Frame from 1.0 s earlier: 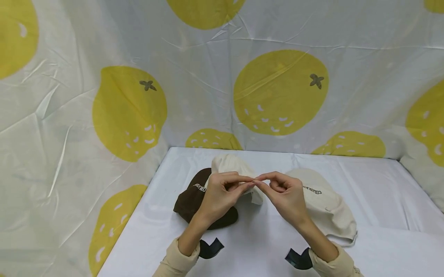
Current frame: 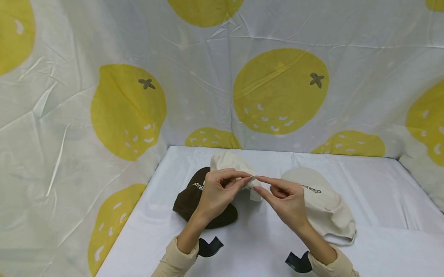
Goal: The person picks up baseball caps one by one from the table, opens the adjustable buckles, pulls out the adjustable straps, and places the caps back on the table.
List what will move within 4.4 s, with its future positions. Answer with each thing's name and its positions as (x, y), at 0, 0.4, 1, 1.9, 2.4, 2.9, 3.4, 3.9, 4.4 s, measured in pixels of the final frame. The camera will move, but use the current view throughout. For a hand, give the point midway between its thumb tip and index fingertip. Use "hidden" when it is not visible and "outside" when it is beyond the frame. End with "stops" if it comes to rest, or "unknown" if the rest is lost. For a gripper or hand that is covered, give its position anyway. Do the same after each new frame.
left hand: (247, 181) (246, 179) (245, 181) (246, 187) (242, 184) (241, 184) (240, 183) (237, 179) (223, 168)

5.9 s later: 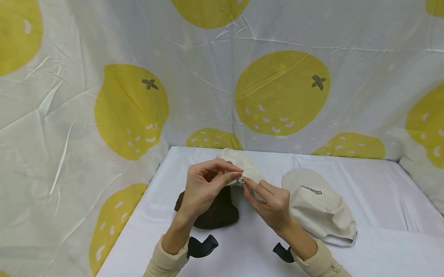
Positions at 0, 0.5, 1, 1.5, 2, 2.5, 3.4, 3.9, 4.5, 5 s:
cream baseball cap: (240, 167) (241, 168) (241, 171) (239, 169) (238, 167) (237, 169) (237, 171) (237, 172) (238, 173) (237, 181)
left hand: (235, 175) (234, 174) (229, 168) (234, 177) (237, 176) (238, 177) (234, 182) (231, 188) (226, 198) (224, 207)
right hand: (241, 183) (239, 186) (244, 184) (248, 180) (249, 179) (250, 180) (255, 176) (259, 173) (264, 173) (264, 185)

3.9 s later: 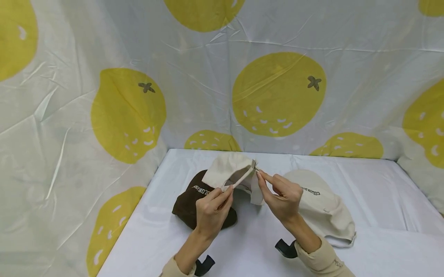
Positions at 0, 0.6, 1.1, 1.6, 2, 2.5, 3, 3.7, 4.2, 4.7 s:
cream baseball cap: (233, 174) (235, 175) (234, 183) (238, 189) (237, 193) (238, 197) (242, 200) (244, 204) (246, 204) (249, 203)
left hand: (227, 190) (223, 201) (221, 210) (222, 207) (220, 178) (223, 178) (225, 179) (226, 179) (230, 181) (233, 180)
right hand: (255, 175) (261, 174) (261, 187) (265, 200) (265, 209) (262, 221) (262, 227) (260, 208) (249, 188) (251, 186)

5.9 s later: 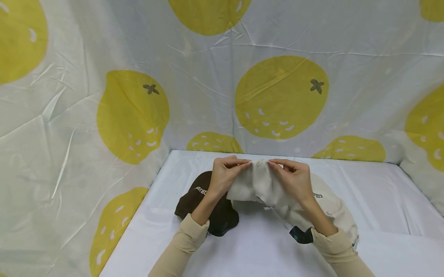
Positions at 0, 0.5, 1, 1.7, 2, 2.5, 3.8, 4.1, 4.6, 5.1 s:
cream baseball cap: (258, 185) (259, 183) (261, 185) (258, 192) (256, 192) (254, 191) (250, 191) stops
left hand: (247, 164) (245, 168) (243, 178) (241, 185) (241, 185) (242, 185) (245, 188) (265, 195) (303, 205) (316, 214)
right hand: (266, 164) (263, 168) (261, 179) (259, 186) (260, 187) (260, 186) (279, 186) (301, 193) (323, 205) (337, 217)

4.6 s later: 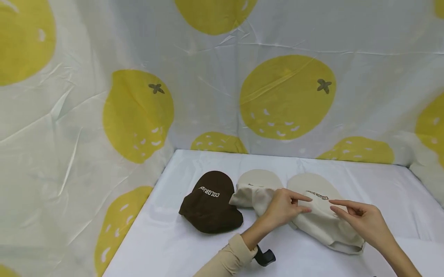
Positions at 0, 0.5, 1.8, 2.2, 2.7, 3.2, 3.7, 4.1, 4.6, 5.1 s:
cream baseball cap: (324, 213) (324, 213) (333, 233) (336, 243) (311, 246) (280, 239) (266, 225) (257, 211) (254, 204) (250, 199)
left hand: (308, 207) (322, 216) (328, 215) (324, 214) (295, 210) (261, 201) (246, 188) (237, 179) (228, 173) (224, 171)
right hand: (329, 207) (343, 219) (351, 218) (354, 218) (328, 218) (290, 209) (282, 200) (288, 221) (295, 220) (293, 218)

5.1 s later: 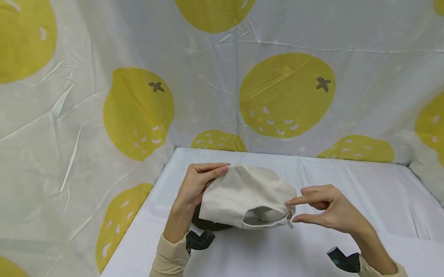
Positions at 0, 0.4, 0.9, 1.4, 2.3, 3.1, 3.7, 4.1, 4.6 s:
cream baseball cap: (246, 195) (245, 194) (243, 193) (240, 191) (234, 181) (232, 179) stops
left hand: (222, 168) (220, 167) (220, 167) (217, 166) (262, 198) (255, 196) (251, 187) (248, 183) (249, 181)
right hand: (290, 215) (289, 211) (292, 208) (290, 201) (272, 198) (267, 198) (265, 193) (262, 191) (261, 191)

